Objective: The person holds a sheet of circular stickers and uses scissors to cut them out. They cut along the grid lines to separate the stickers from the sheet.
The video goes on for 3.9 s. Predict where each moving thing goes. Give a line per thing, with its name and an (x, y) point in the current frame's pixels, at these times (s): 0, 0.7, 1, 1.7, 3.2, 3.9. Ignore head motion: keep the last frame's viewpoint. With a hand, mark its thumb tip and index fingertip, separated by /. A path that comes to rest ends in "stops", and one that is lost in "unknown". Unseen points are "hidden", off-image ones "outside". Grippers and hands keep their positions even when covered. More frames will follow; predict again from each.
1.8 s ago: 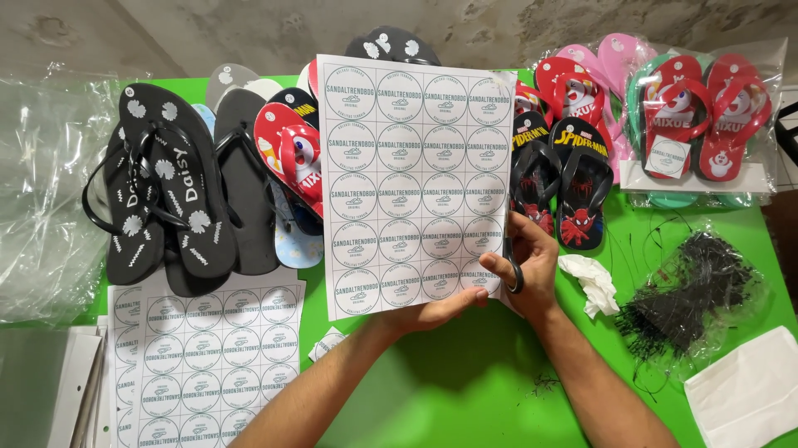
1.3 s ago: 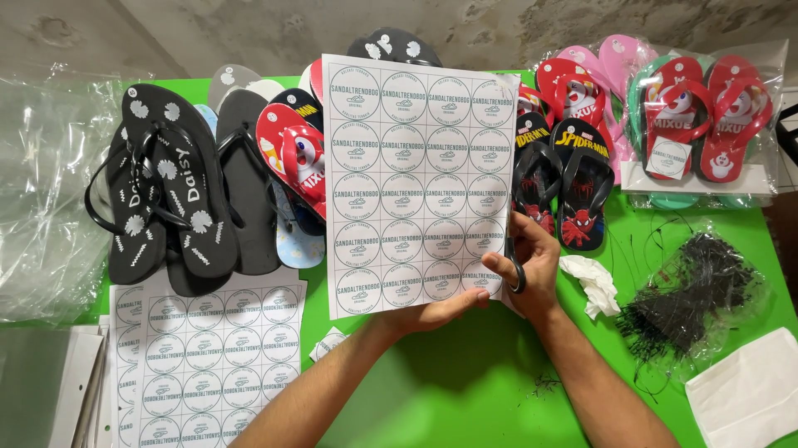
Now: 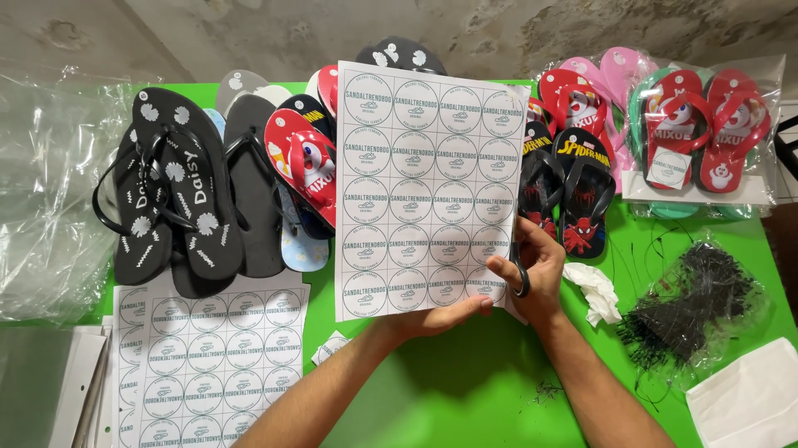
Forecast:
left hand: (487, 283)/(493, 299) (487, 291)/(492, 304) (488, 292)/(493, 303) (486, 291)/(492, 301) (478, 297)/(491, 300) (483, 291)/(496, 296)

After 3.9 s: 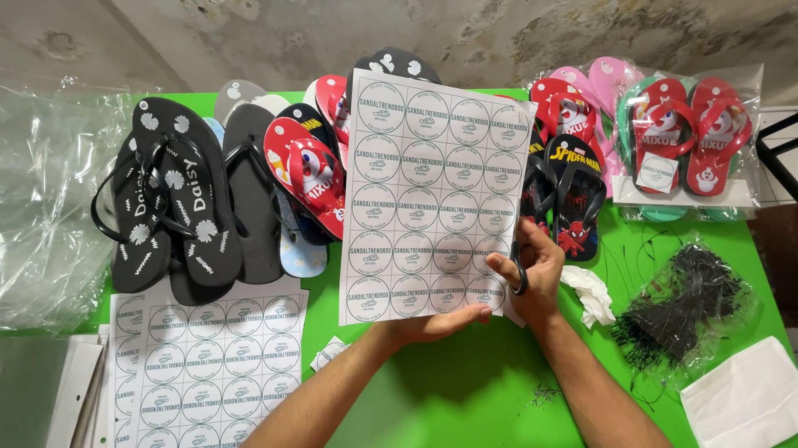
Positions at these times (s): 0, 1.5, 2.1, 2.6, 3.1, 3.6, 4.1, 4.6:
left hand: (480, 295)/(493, 300) (486, 302)/(496, 310) (490, 307)/(495, 314) (485, 309)/(489, 317) stops

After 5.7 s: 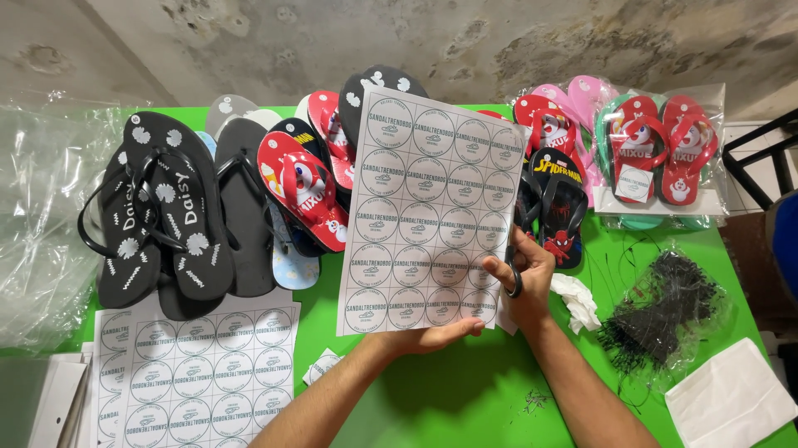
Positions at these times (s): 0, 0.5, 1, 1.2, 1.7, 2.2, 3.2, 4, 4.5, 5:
right hand: (480, 258)/(497, 219) (481, 257)/(501, 217) (478, 255)/(497, 214) (479, 256)/(499, 215) (480, 255)/(500, 214) (479, 254)/(500, 211) (481, 255)/(505, 212) (480, 252)/(504, 209) (492, 254)/(514, 216) (491, 254)/(514, 216)

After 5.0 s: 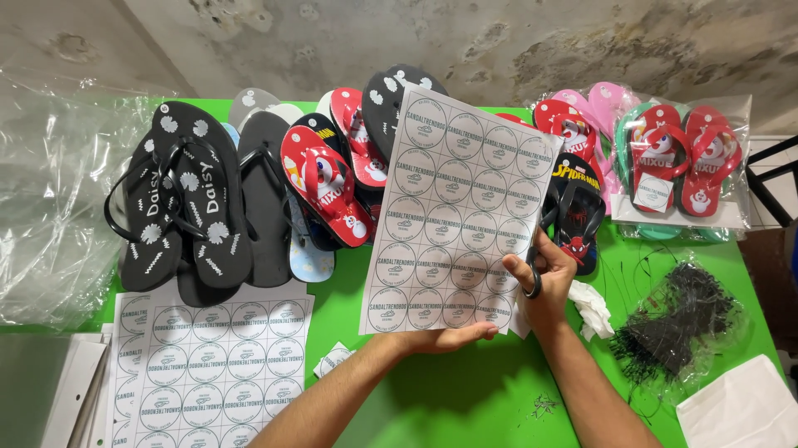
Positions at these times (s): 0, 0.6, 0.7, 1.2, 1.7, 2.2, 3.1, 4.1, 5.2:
left hand: (490, 325)/(487, 338) (489, 326)/(489, 335) (485, 323)/(495, 327) (454, 293)/(482, 303) (479, 310)/(496, 319) (486, 332)/(497, 332) (483, 323)/(496, 329) (460, 299)/(489, 317) (470, 317)/(493, 329)

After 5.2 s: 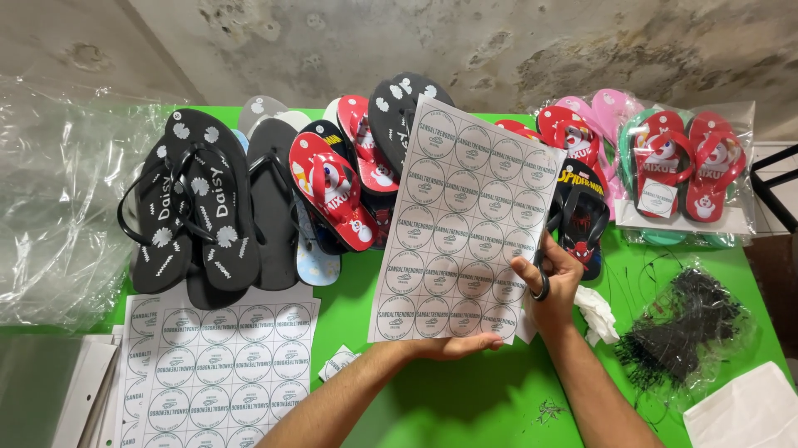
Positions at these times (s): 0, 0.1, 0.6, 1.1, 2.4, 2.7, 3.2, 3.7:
sheet of circular stickers: (466, 229) (466, 229) (468, 231) (465, 230) (491, 367) (496, 374) (504, 381) (492, 381)
black-handled scissors: (539, 265) (539, 265) (541, 267) (547, 268) (569, 333) (574, 340) (563, 339) (554, 344)
left hand: (475, 322)/(498, 334) (490, 334)/(502, 342) (487, 331)/(502, 342) (441, 313)/(486, 329) (452, 304)/(463, 297) (475, 304)/(475, 310) (475, 304)/(463, 313) (462, 304)/(452, 308)
right hand: (515, 258)/(527, 223) (515, 258)/(527, 223) (514, 260)/(528, 222) (519, 263)/(523, 225) (548, 358)/(524, 307) (559, 370)/(530, 313) (545, 374)/(520, 326) (528, 376)/(510, 330)

